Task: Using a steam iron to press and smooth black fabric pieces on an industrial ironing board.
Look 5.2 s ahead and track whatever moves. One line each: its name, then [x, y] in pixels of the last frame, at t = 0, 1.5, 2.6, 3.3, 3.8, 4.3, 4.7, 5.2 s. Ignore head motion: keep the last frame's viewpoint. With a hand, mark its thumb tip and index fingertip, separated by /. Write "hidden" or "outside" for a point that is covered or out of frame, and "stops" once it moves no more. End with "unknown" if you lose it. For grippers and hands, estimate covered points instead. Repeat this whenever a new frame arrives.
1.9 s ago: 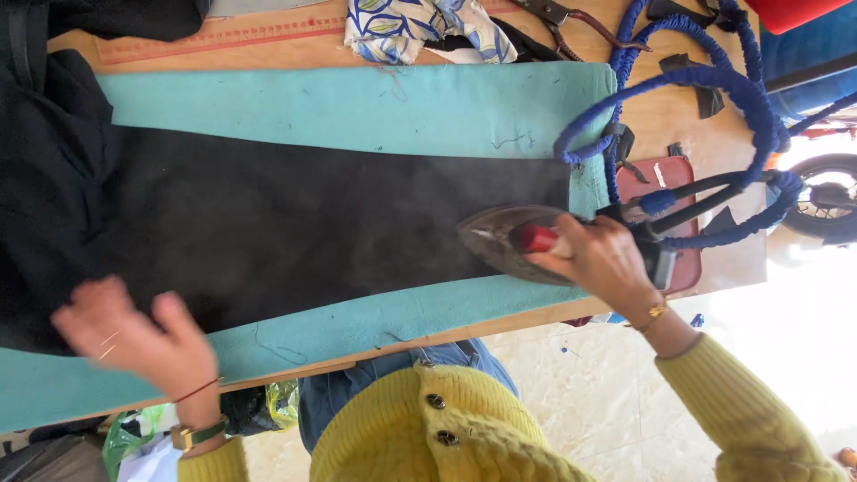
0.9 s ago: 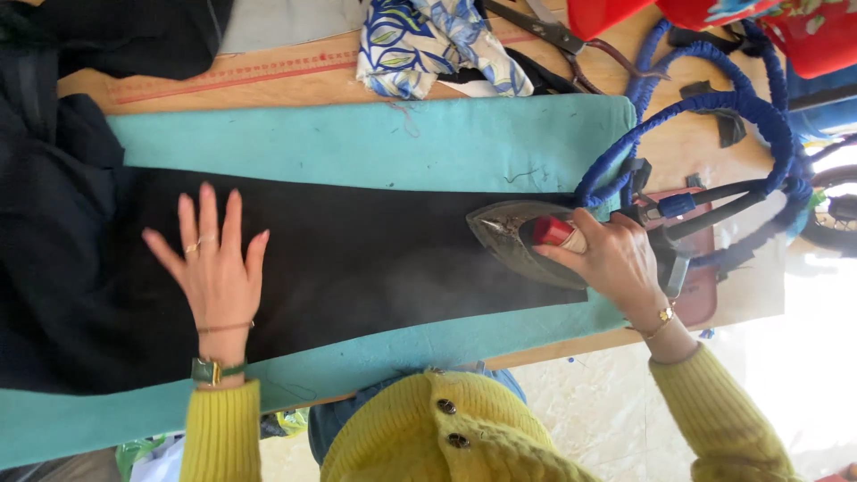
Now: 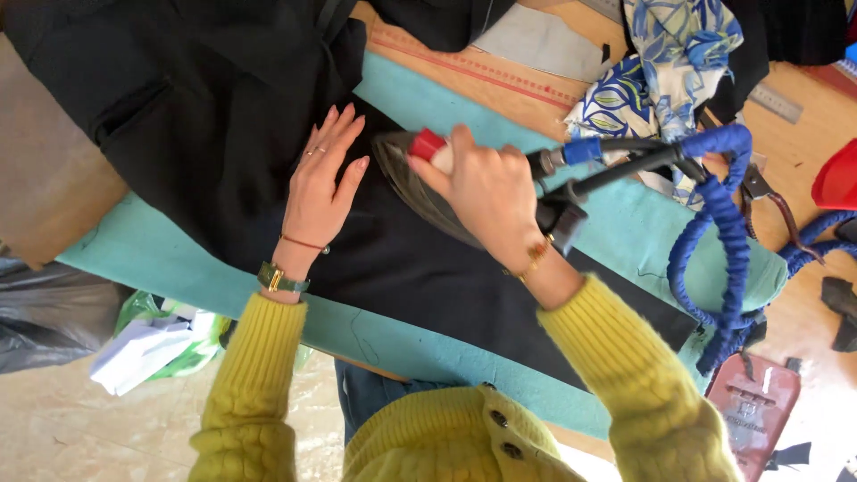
steam iron with red handle and blue hose: [458, 190] [367, 248] [366, 324] [597, 394] [624, 363] [659, 457] outside outside
left hand: [367, 158]/[366, 118] [311, 268]/[300, 241] [300, 293]/[284, 268] [302, 293]/[289, 267] [295, 294]/[287, 272] [297, 295]/[287, 270] [302, 298]/[285, 270] [395, 297]/[372, 247]
right hand: [410, 168]/[462, 158] [341, 214]/[385, 182] [349, 272]/[389, 233] [560, 357]/[607, 346] [543, 295]/[587, 292] [577, 426]/[614, 411] outside [754, 476]/outside

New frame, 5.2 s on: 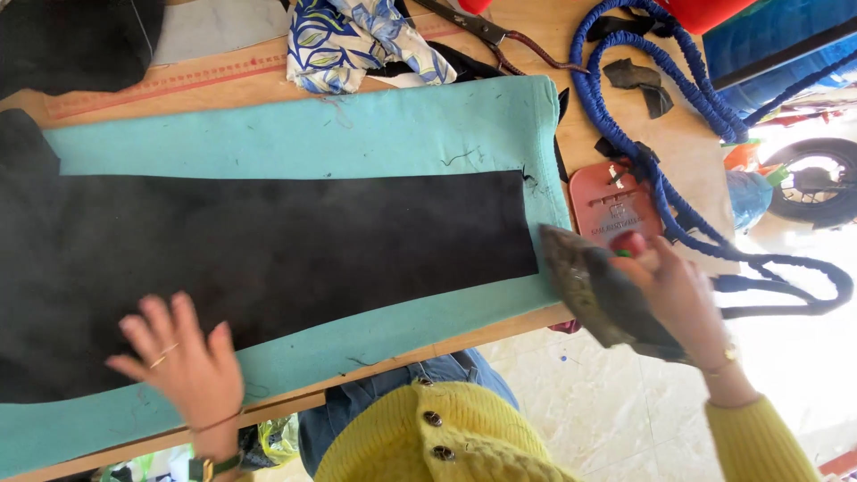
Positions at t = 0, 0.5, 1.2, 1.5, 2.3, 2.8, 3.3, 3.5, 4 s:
steam iron with red handle and blue hose: [623, 295] [528, 218] [593, 269] [646, 241] [575, 265] stops
black trousers: [161, 274] [161, 274] [161, 274] [161, 274] [167, 263] [200, 239] [200, 245] [198, 255] [202, 264]
left hand: [221, 325]/[180, 297] [277, 257]/[253, 221] [278, 259]/[248, 220] [283, 290]/[252, 250] [125, 393]/[73, 388] [42, 362]/[38, 359] outside outside outside
right hand: [616, 262]/[641, 255] [501, 207]/[530, 194] [571, 272]/[600, 259] [652, 220]/[681, 248] [527, 219]/[540, 204] [525, 199]/[532, 205] [534, 184]/[546, 192] [534, 184]/[551, 196] [539, 186]/[554, 187]

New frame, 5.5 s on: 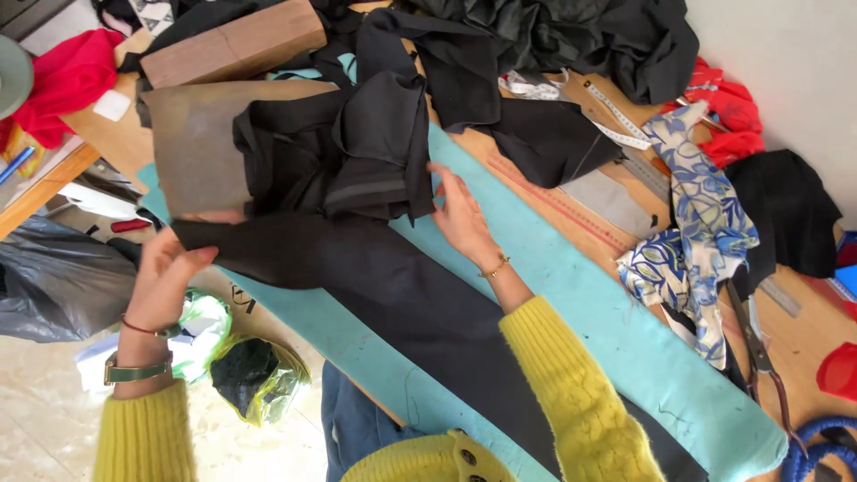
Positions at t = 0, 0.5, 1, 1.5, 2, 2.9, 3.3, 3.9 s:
black trousers: [362, 241] [347, 250] [361, 268] [354, 220] [442, 256] [454, 266] [459, 259] [466, 262]
left hand: [215, 249]/[239, 219] [355, 342]/[352, 237] [307, 279]/[289, 245] [149, 173]/[169, 140] [295, 200]/[272, 157] [363, 207]/[368, 201] [357, 203]/[367, 195] [372, 205]/[367, 205]
right hand: [434, 206]/[426, 168] [341, 338]/[352, 341] [434, 179]/[393, 173] [679, 224]/[690, 217] [727, 380]/[752, 364] [673, 386]/[663, 382] [680, 373]/[691, 361] outside

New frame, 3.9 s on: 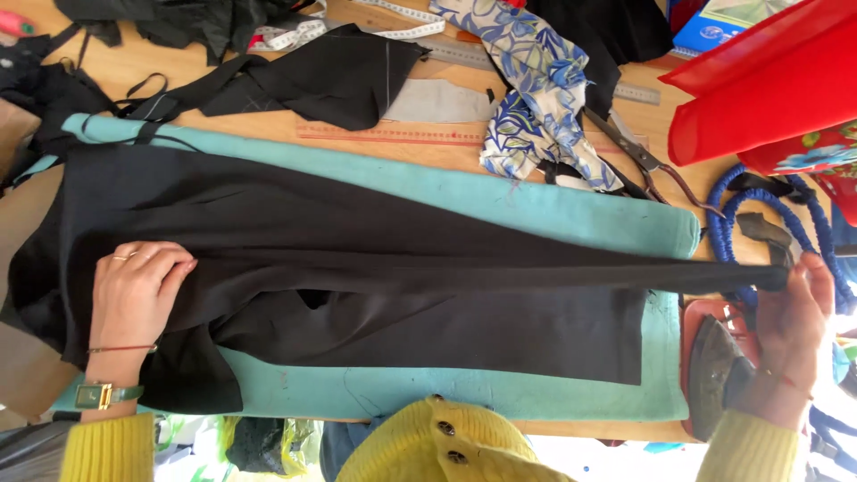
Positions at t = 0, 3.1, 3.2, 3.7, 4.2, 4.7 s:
black trousers: [295, 268] [248, 240] [270, 239] [269, 253] [262, 243] [269, 233]
left hand: [190, 262]/[186, 266] [28, 45]/[21, 28] [90, 48]/[85, 37] [341, 395]/[320, 349] [119, 419]/[121, 424] [7, 226]/[8, 212]
right hand: [783, 267]/[808, 258] [684, 311]/[680, 316] [659, 292]/[657, 297] [635, 317]/[632, 350] [638, 311]/[650, 315] [640, 306]/[660, 306]

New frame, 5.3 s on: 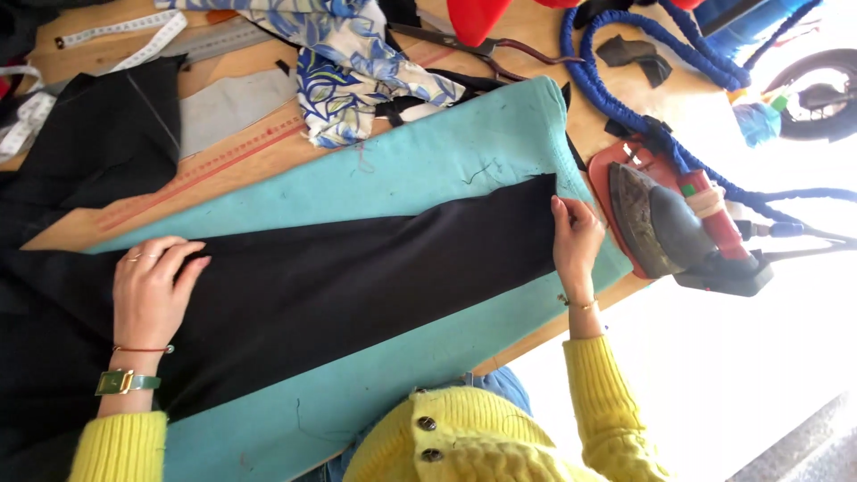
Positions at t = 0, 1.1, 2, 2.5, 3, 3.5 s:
black trousers: [221, 321] [185, 330] [195, 418] [173, 351] [172, 347] [159, 352]
left hand: [204, 258]/[200, 246] [142, 266]/[119, 273] unknown
right hand: [557, 197]/[554, 208] [555, 184]/[563, 211] [620, 223]/[614, 227] [551, 197]/[560, 202] [429, 251]/[429, 210] [473, 224]/[484, 185]

